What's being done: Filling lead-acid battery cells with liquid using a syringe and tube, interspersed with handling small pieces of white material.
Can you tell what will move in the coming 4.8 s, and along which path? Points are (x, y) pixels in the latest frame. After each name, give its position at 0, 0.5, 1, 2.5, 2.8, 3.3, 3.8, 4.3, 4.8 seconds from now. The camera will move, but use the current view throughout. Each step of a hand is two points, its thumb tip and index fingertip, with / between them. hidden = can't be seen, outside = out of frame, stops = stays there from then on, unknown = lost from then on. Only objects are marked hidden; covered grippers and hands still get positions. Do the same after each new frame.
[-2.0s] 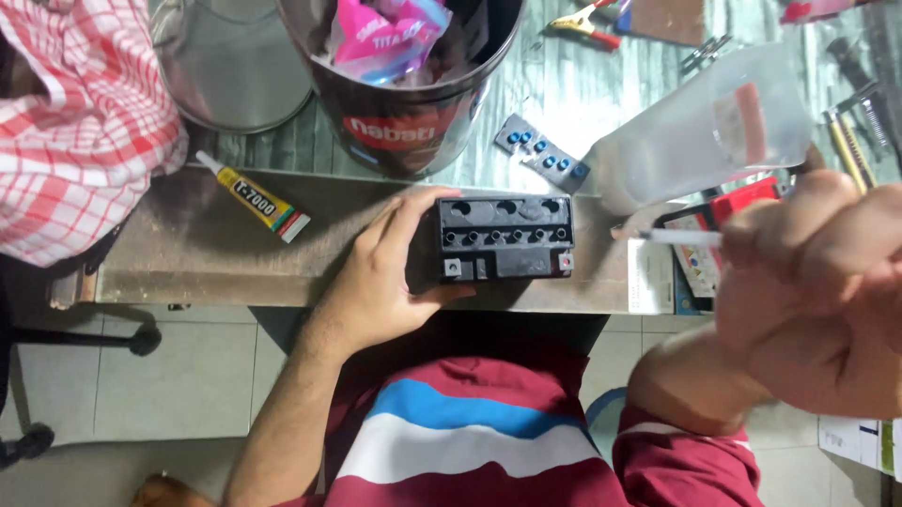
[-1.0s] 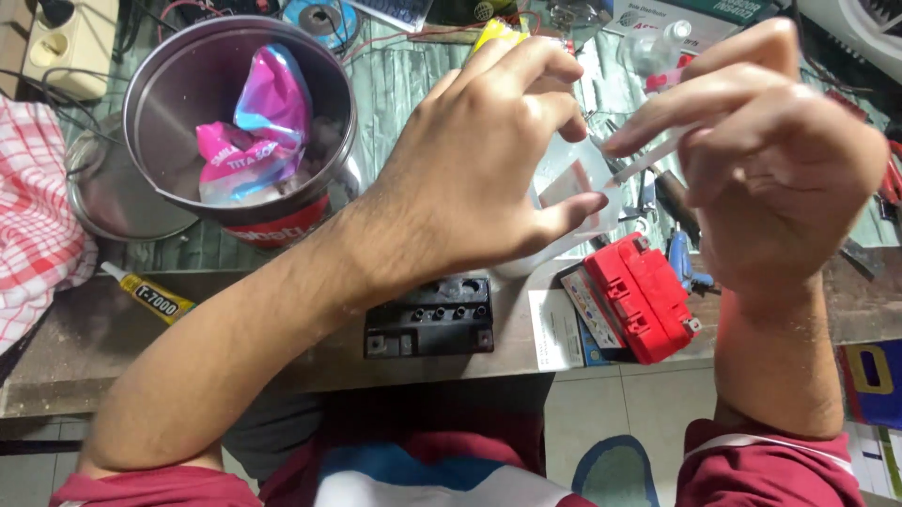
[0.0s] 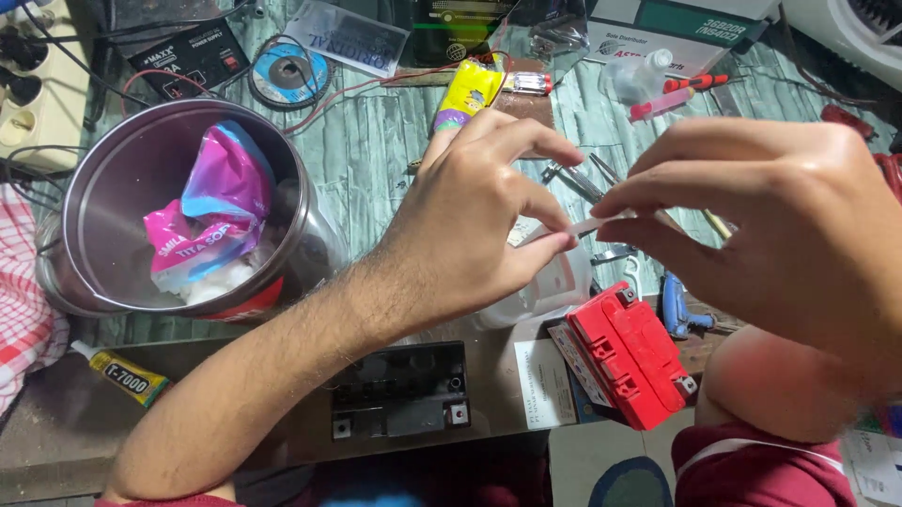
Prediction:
thin clear plastic syringe: (595, 223) (582, 242) (583, 245) (538, 247) (536, 249) (538, 243) (545, 241) (554, 229) (552, 226)
left hand: (578, 244)/(567, 242) (566, 246)/(566, 243) (564, 250)/(570, 245) (545, 259)/(531, 253) (541, 256)/(534, 253) (531, 254)/(532, 246) (534, 256)/(524, 250) (532, 238)/(532, 243) (554, 244)/(535, 242)
right hand: (586, 223)/(593, 226) (587, 250)/(579, 240) (583, 259)/(573, 243) (542, 253)/(549, 252) (545, 252)/(562, 261) (538, 249)/(584, 261) (540, 236)/(577, 248) (548, 230)/(570, 229) (545, 213)/(566, 212)

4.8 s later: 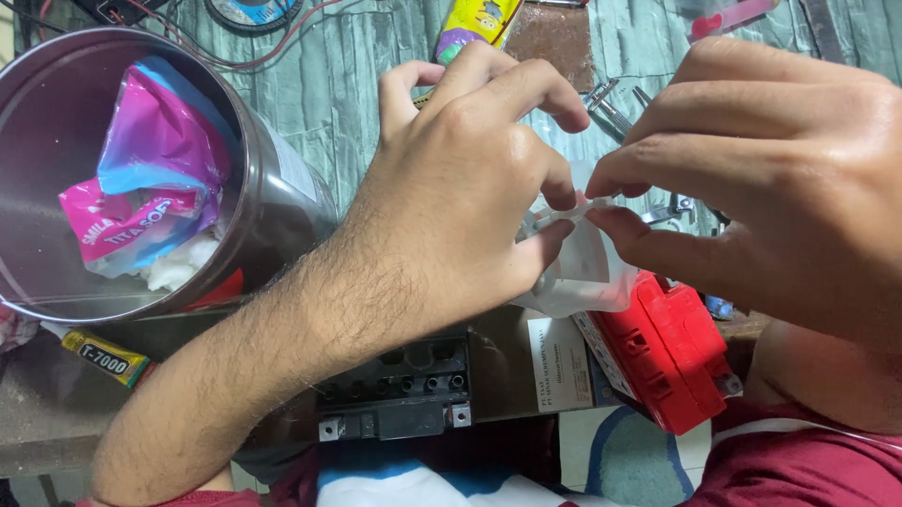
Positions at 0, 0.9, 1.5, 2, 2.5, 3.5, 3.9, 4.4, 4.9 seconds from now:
thin clear plastic syringe: (582, 208) (572, 216) (583, 222) (588, 215) (591, 216) (597, 224) (584, 224) (585, 224) (592, 229)
left hand: (583, 228)/(558, 225) (567, 222)/(553, 223) (553, 237)/(549, 236) (559, 228)/(547, 223) (549, 233)/(534, 226) (558, 239)/(530, 222) (558, 242)/(530, 226) (546, 236)/(528, 209) (560, 251)/(527, 222)
right hand: (574, 194)/(603, 192) (578, 172)/(631, 218) (594, 180)/(635, 216) (591, 188)/(621, 207) (588, 190)/(624, 206) (586, 217)/(637, 231) (575, 216)/(624, 217) (581, 209)/(621, 214) (586, 222)/(633, 223)

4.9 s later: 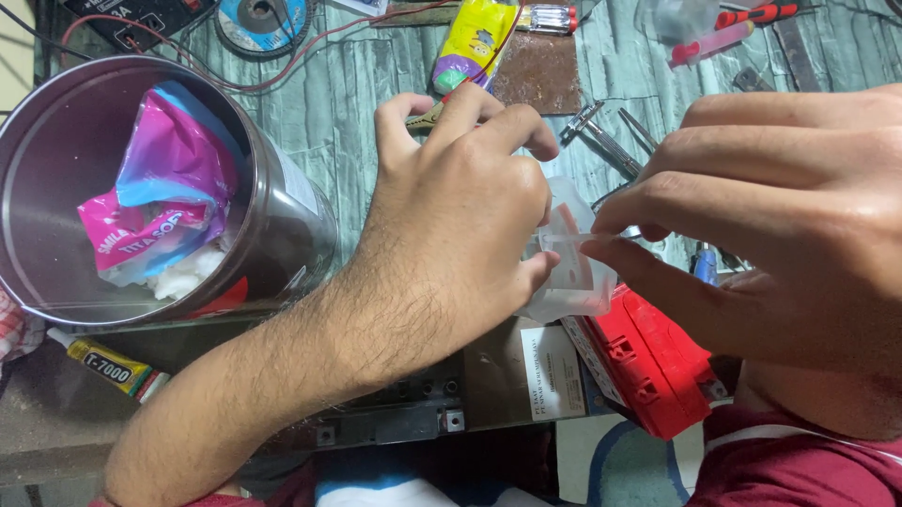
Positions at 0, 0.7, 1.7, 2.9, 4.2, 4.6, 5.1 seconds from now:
thin clear plastic syringe: (578, 239) (591, 221) (578, 237) (618, 222) (720, 266) (694, 310) (622, 447)
left hand: (551, 261)/(519, 234) (551, 243)/(536, 225) (563, 257)/(531, 232) (576, 285)/(562, 196) (375, 447)/(341, 352) (325, 473)/(296, 382) (317, 477)/(281, 381)
right hand: (570, 231)/(613, 232) (564, 224)/(605, 228) (577, 210)/(612, 221) (582, 226)/(600, 216) (821, 257)/(804, 244) outside/(774, 306) unknown

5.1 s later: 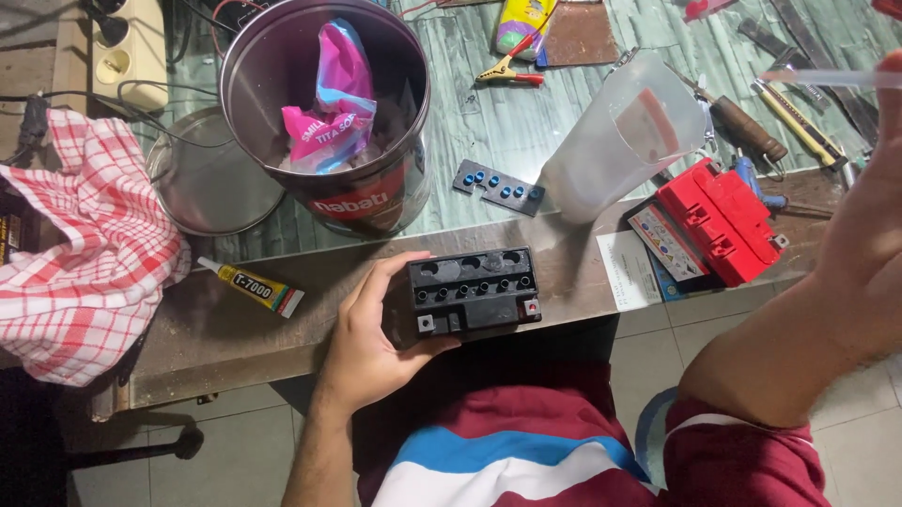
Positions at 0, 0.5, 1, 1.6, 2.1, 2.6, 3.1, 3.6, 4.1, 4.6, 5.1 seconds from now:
thin clear plastic syringe: (763, 160) (724, 268) (584, 278) (558, 272) (554, 272) (555, 274) (582, 273) (551, 270) (534, 273) (542, 272) (603, 267)

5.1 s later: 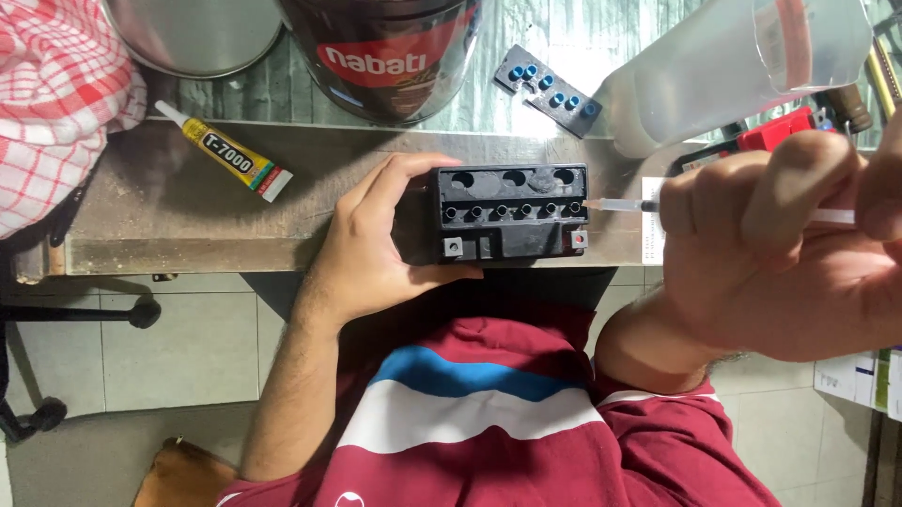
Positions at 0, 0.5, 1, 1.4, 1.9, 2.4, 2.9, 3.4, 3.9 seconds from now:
thin clear plastic syringe: (726, 211) (692, 208) (663, 206) (715, 201) (689, 203) (669, 205) (610, 224) (570, 207) (557, 209)
right hand: outside/(849, 238) (820, 201)/(795, 202) (756, 187)/(800, 173) (846, 195)/(837, 217) (796, 185)/(829, 174) (764, 192)/(815, 174) (719, 229)/(763, 217) (651, 199)/(708, 185) (632, 187)/(701, 171)

